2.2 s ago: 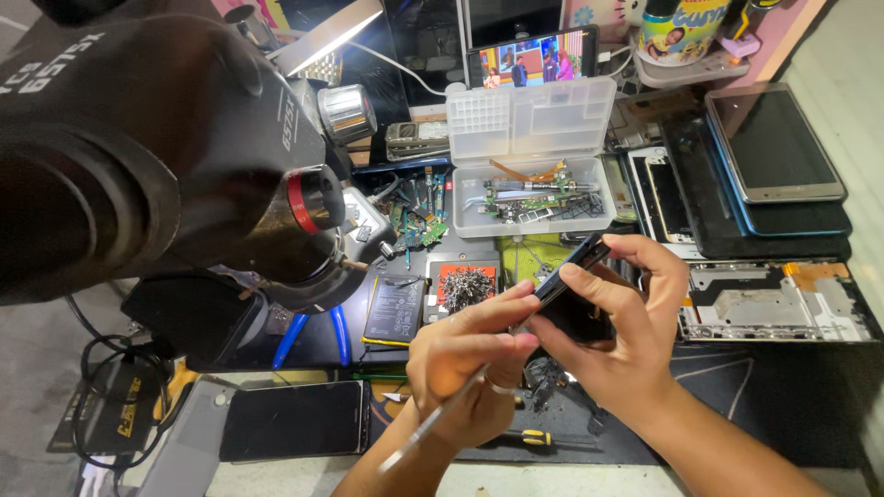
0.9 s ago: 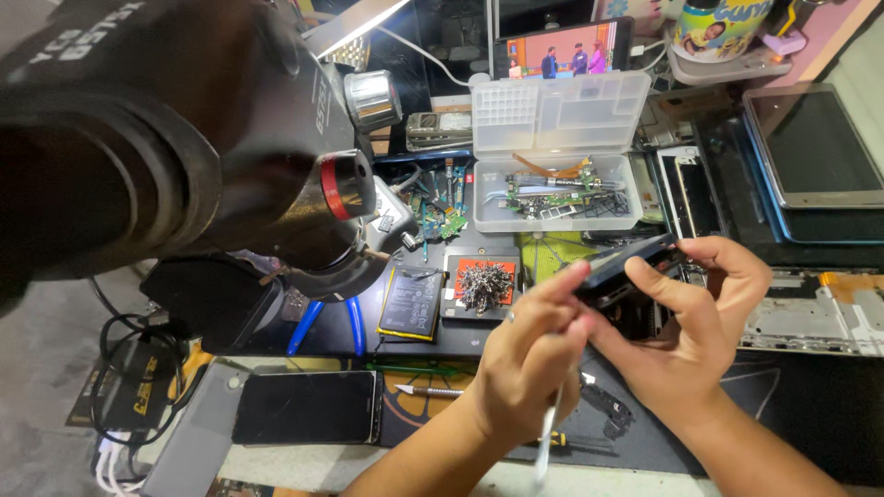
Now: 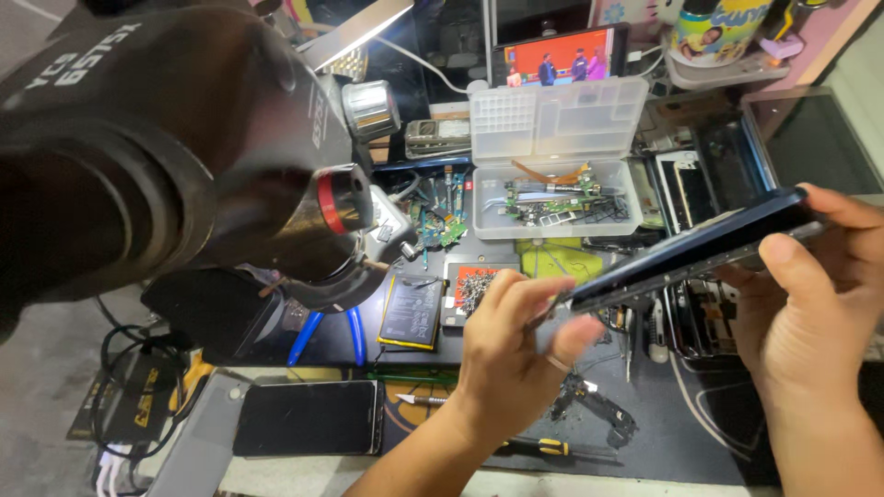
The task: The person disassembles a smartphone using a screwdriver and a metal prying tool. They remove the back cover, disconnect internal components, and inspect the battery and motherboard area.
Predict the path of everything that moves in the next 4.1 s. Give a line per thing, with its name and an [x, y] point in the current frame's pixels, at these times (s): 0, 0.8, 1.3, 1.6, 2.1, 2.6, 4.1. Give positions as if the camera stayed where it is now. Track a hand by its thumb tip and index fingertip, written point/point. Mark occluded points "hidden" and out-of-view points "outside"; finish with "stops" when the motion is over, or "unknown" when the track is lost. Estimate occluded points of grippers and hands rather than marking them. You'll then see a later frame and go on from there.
black smartphone body with white battery: [691, 262] [711, 257] [669, 303] [670, 300] [790, 296] [845, 287] [859, 297]
dark blue phone back cover: [687, 240] [646, 284] [621, 281] [568, 267] [566, 251] [585, 264] [641, 199]
flat metal prying tool: [550, 311] [615, 314] [606, 309] [532, 277] [461, 255] [488, 282] hidden
left hand: [593, 327]/[564, 288] [637, 343]/[609, 302] [610, 323]/[589, 278] [548, 277]/[528, 290] [518, 263]/[509, 250] [544, 280]/[502, 231] [588, 250]/[590, 216]
right hand: [771, 245]/[807, 212] [708, 272]/[726, 222] [680, 316]/[687, 248] [719, 305]/[721, 234] outside/[845, 177] outside outside

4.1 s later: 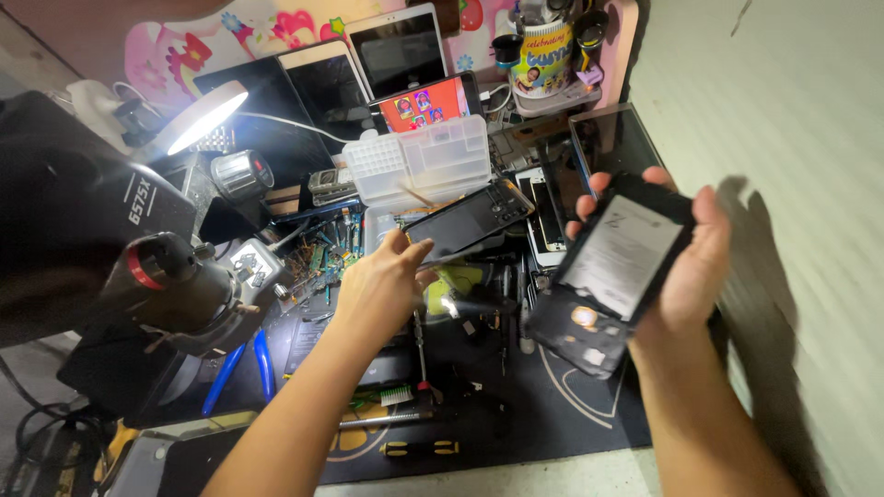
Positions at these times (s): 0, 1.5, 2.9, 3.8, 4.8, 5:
black smartphone body with white battery: [610, 273] [429, 319] [456, 332] [455, 308] [464, 329] [461, 331]
dark blue phone back cover: [467, 221] [449, 224] stops
flat metal prying tool: hidden [334, 289] [369, 287] [344, 295] [406, 310] [362, 313]
left hand: [435, 272]/[431, 243] [374, 283]/[372, 278] [392, 297]/[398, 303] [386, 307]/[378, 302] [405, 321]/[403, 287] [376, 310]/[391, 298]
right hand: [711, 189]/[653, 181] [440, 329]/[412, 295] [455, 320]/[436, 308] [505, 253]/[434, 270] [500, 296]/[477, 288] [501, 283]/[454, 291]

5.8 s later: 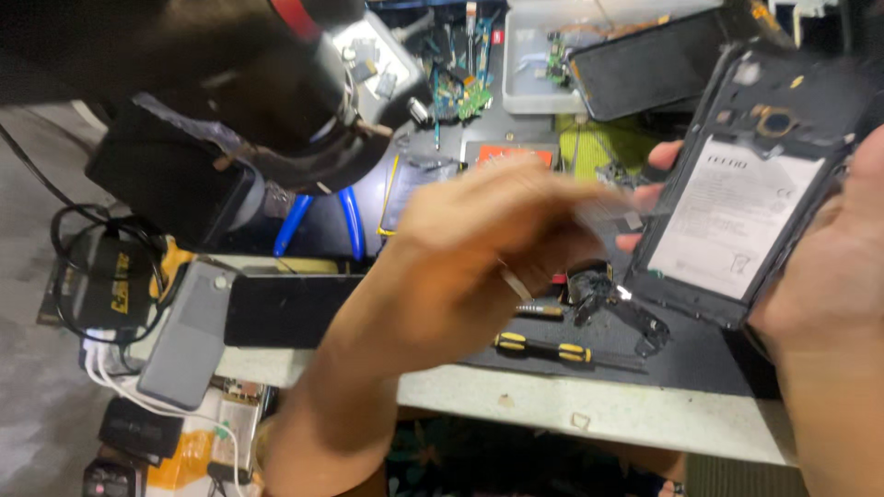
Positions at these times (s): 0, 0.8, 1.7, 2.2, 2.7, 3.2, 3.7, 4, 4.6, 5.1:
black smartphone body with white battery: [739, 186] [829, 168] [867, 149] outside [821, 178] [679, 221] [678, 214] [677, 217] [686, 221] [695, 223]
flat metal prying tool: hidden [544, 343] [514, 317] stops
silver screwdriver with red cap: [585, 241] [585, 241] [585, 241] [603, 196] [661, 111] [564, 115] [596, 110] [605, 113] [615, 103] [623, 135]
left hand: [592, 248]/[611, 207] [502, 357]/[523, 328] [540, 324]/[560, 292] [569, 287]/[573, 265] [609, 124]/[601, 105] [562, 143]/[559, 101] [598, 161]/[574, 114] [606, 161]/[584, 111] [591, 156]/[601, 126] [584, 180]/[590, 149]
right hand: outside/[710, 122] outside/[795, 128] outside/[859, 81] outside outside/[746, 102] [791, 140]/[647, 159] [791, 128]/[633, 156] [795, 129]/[636, 152] [791, 145]/[648, 161] [791, 145]/[653, 170]

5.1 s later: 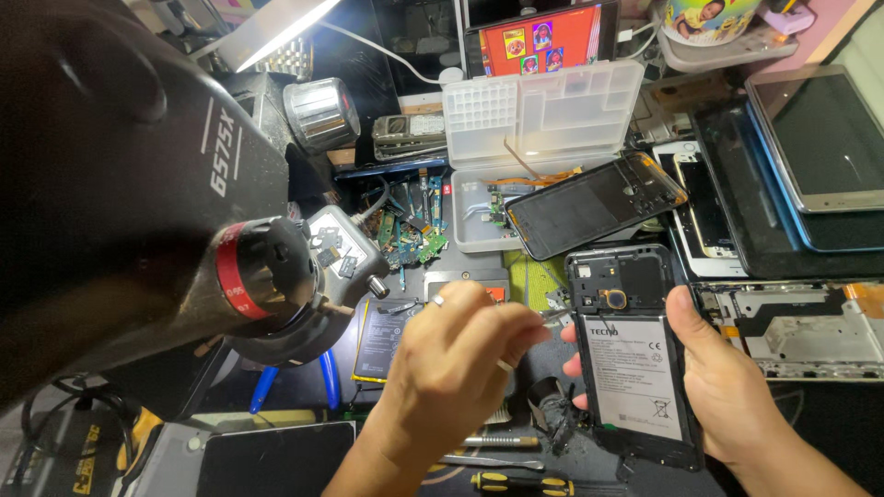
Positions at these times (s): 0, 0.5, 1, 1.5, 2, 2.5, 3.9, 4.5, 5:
black smartphone body with white battery: [630, 355] [633, 350] [636, 354] [638, 348] [647, 347] [645, 351] [691, 377] [698, 387] [681, 385]
dark blue phone back cover: [595, 204] [595, 204] [595, 204] [595, 204] [595, 204] [595, 204] [624, 200] [708, 120] [768, 123]
silver screwdriver with red cap: [547, 319] [543, 321] [541, 315] [537, 319] [525, 324] [538, 332] [628, 406] [649, 448] [604, 440]
left hand: [529, 337]/[527, 317] [534, 333]/[540, 304] [539, 325]/[534, 303] [534, 324]/[533, 307] [512, 314]/[504, 304] [520, 328]/[520, 315] [554, 266]/[571, 236] [664, 196]/[662, 189] [873, 232]/[826, 204]
right hand: [683, 287]/[586, 310] [687, 285]/[591, 306] [691, 289]/[595, 304] [695, 283]/[596, 298] [717, 269]/[599, 280] [720, 280]/[601, 286] [796, 311]/[624, 293] [769, 304]/[633, 334] [781, 313]/[664, 334]

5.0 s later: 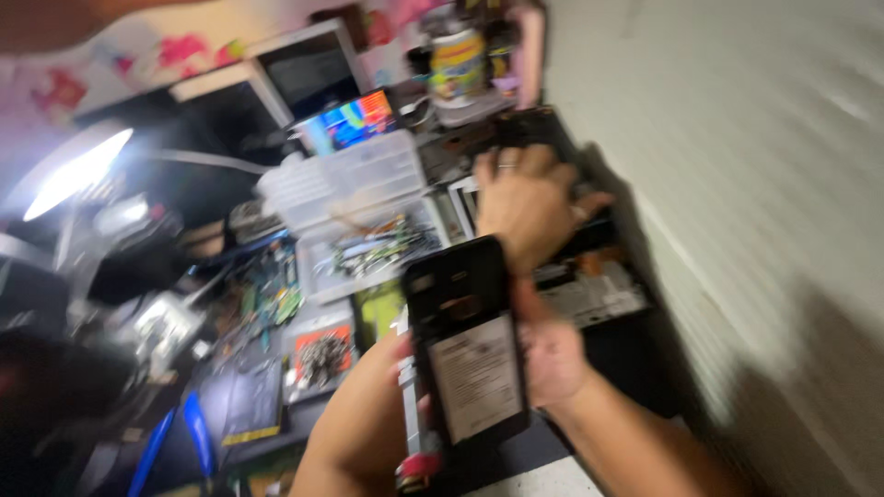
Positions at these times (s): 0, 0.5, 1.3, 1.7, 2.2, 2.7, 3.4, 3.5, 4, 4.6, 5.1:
black smartphone body with white battery: [467, 352] [511, 302] [500, 291] [491, 288] [443, 353] [445, 338] [430, 362] [429, 359] [431, 363] stops
dark blue phone back cover: [532, 138] [568, 148] stops
silver screwdriver with red cap: [410, 411] [470, 315] [456, 290] [438, 301] [349, 368] [321, 351] [276, 353] [273, 359] [272, 353] [277, 355] [283, 351]
clear plastic box with hinged lid: [359, 218] [393, 218] [368, 247] [323, 250] stops
left hand: [597, 202]/[569, 189] [365, 152]/[360, 136] [365, 278]/[366, 275] [358, 387]/[318, 337] [366, 398]/[350, 379] [321, 406]/[308, 391] [276, 376]/[251, 370] [282, 371]/[245, 367] [275, 369]/[251, 367] [281, 369]/[263, 370] [285, 368]/[269, 364]
right hand: [525, 278]/[444, 316] [564, 246]/[486, 242] [553, 227]/[479, 214] [533, 226]/[463, 234] [467, 276]/[412, 299] [474, 269]/[420, 289] [450, 284]/[395, 317] [446, 281]/[389, 322] [445, 286]/[387, 327] [439, 291]/[384, 330] [443, 299]/[396, 331]

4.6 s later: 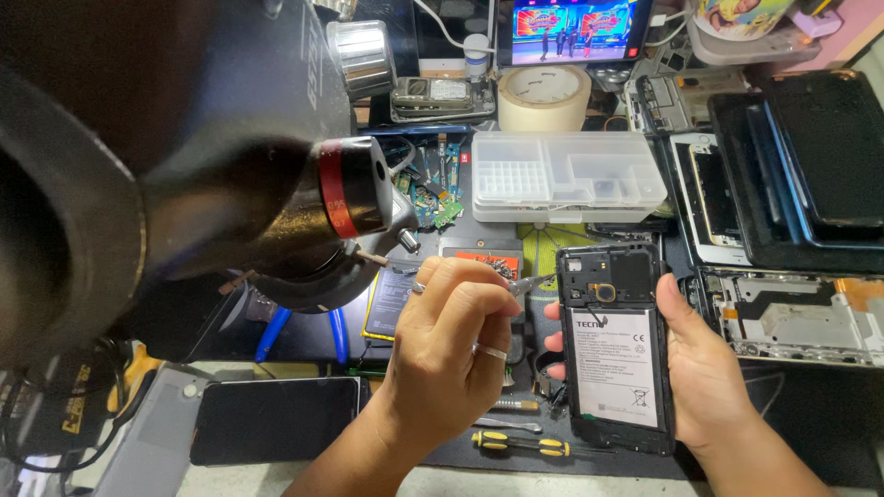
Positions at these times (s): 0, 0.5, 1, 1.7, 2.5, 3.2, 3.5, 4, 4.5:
silver screwdriver with red cap: [514, 289] [519, 285] [532, 287] [528, 288] [530, 292] [529, 287] [526, 283] [531, 285] [523, 286]
left hand: [504, 304]/[504, 302] [506, 303]/[510, 297] [525, 298]/[517, 284] [522, 305]/[523, 275] [530, 311]/[525, 282] [511, 295]/[510, 282] [508, 291]/[507, 279] [511, 292]/[511, 280] [506, 293]/[502, 281]
right hand: [665, 270]/[566, 287] [665, 281]/[570, 291] [678, 282]/[587, 291] [674, 283]/[587, 292] [671, 280]/[583, 289] [669, 280]/[581, 289] [675, 271]/[585, 280] [681, 269]/[584, 279] [682, 267]/[582, 284]

